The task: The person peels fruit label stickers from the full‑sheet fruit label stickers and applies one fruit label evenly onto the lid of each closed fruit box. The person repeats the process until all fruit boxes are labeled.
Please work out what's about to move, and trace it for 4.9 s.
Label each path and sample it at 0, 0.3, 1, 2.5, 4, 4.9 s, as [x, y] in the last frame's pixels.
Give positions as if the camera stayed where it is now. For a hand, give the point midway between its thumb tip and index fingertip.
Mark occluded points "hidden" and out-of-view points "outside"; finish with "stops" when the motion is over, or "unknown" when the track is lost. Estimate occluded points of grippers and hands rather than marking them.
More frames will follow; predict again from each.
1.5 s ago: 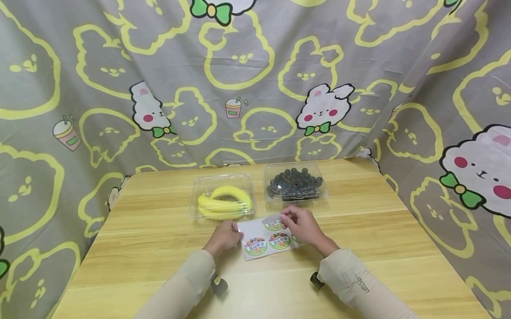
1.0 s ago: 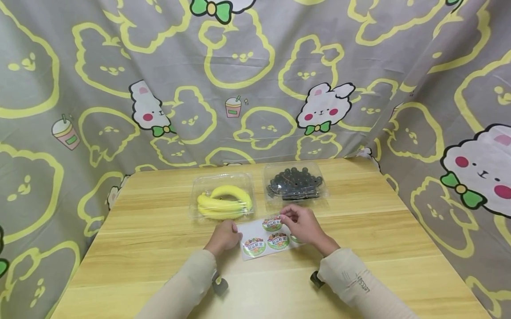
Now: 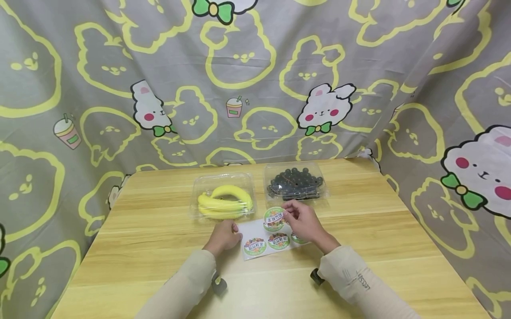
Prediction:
round fruit label sticker: [275, 217] [278, 217] [281, 220] [273, 209] [263, 210] [255, 210]
left hand: [239, 236] [239, 237] [239, 238] [236, 238] [250, 215] [245, 217]
right hand: [283, 212] [282, 211] [279, 212] [273, 208] [268, 206] [261, 207]

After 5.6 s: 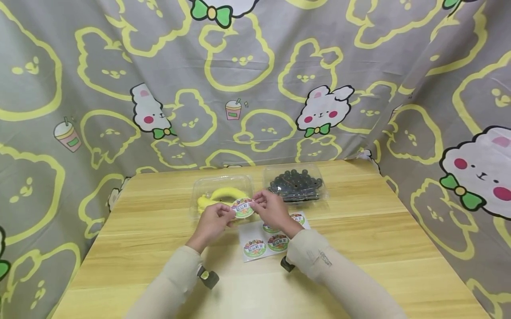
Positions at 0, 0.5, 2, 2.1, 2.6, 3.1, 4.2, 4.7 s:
round fruit label sticker: [243, 208] [234, 203] [222, 187] stops
left hand: [234, 215] [226, 210] [212, 192] [212, 191] [213, 191] [212, 191] [209, 192] [208, 194]
right hand: [251, 203] [244, 200] [231, 185] stops

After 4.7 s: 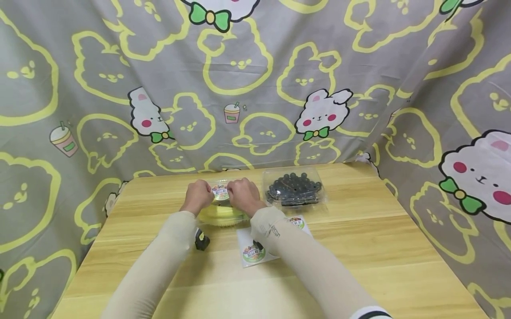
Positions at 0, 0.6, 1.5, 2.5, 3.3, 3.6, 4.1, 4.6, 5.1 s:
left hand: [207, 198] [206, 199] [210, 194] [214, 196] [209, 189] [201, 185] [202, 197] [195, 210] [193, 214]
right hand: [228, 191] [229, 192] [229, 192] [230, 194] [236, 183] [243, 179] [269, 176] [256, 202] [249, 208]

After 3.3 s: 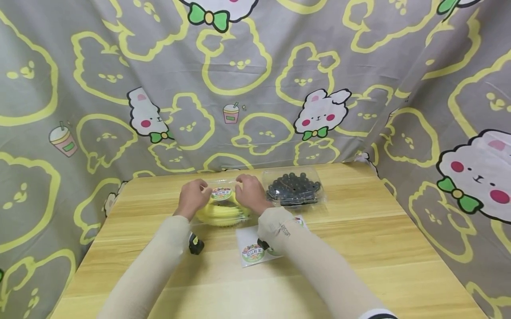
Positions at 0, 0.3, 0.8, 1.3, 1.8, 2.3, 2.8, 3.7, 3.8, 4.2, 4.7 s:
round fruit label sticker: [221, 193] [221, 193] [221, 193] [221, 193] [221, 193] [218, 190] [215, 184] stops
clear plastic box of bananas: [221, 204] [221, 204] [221, 204] [221, 204] [221, 203] [219, 202] [215, 195] stops
left hand: [208, 189] [200, 185] [201, 197] [194, 209] [192, 214] [192, 214] [189, 205] [191, 206] [192, 205] [188, 201] [200, 192]
right hand: [235, 183] [242, 179] [268, 176] [255, 201] [248, 208] [243, 205] [239, 198] [239, 197] [239, 197] [240, 197] [249, 204]

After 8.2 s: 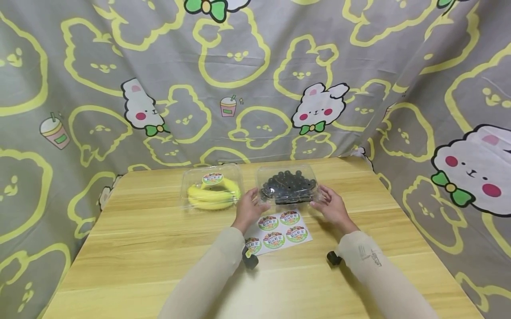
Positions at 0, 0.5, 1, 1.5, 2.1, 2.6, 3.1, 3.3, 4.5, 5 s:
sheet of fruit label stickers: [271, 232] [271, 232] [271, 232] [271, 232] [271, 234] [271, 233] [270, 236] [268, 236] [264, 238] [263, 239]
left hand: [264, 197] [263, 199] [261, 201] [251, 217] [245, 230] [245, 231] [244, 231] [243, 231] [241, 235] [240, 237]

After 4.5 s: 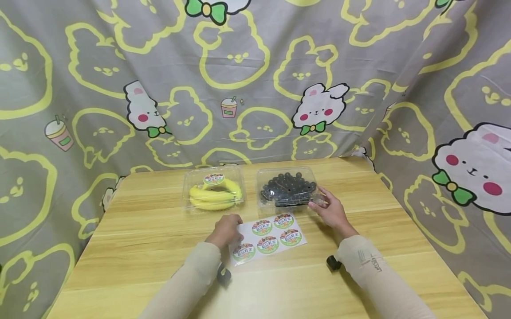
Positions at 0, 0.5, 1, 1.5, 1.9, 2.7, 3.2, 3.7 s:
left hand: [243, 235] [241, 237] [244, 234] [245, 236] [248, 242] [251, 242] [252, 240] [254, 238]

